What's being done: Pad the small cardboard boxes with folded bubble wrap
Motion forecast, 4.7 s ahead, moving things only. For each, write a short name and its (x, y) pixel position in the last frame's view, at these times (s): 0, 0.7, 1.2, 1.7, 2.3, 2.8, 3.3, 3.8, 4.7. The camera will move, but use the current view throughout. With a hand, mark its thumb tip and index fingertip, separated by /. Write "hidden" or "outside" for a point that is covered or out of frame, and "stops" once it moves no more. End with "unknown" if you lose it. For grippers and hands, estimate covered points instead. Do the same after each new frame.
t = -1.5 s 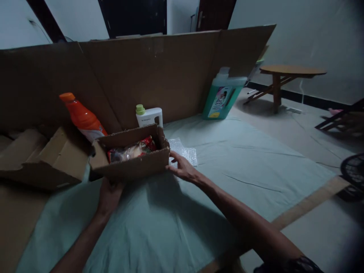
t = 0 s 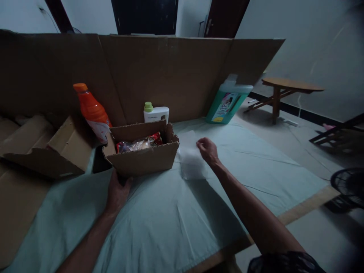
long clear bubble wrap sheet: (192, 162) (195, 180) (190, 188) (190, 188) (190, 188) (190, 188) (192, 193) (188, 185) (188, 182)
clear bubble wrap sheet: (187, 140) (187, 140) (183, 151) (188, 178) outside hidden hidden (240, 253) (226, 239)
left hand: (131, 176)/(122, 166) (130, 177)/(122, 166) (130, 176)/(124, 167) (129, 178)/(124, 166) (125, 179)/(116, 164) (181, 251)/(190, 226) outside/(209, 225) (195, 208)/(196, 206) (199, 232)/(203, 212)
right hand: (195, 142)/(196, 144) (197, 162)/(198, 165) (190, 150)/(189, 150) unknown

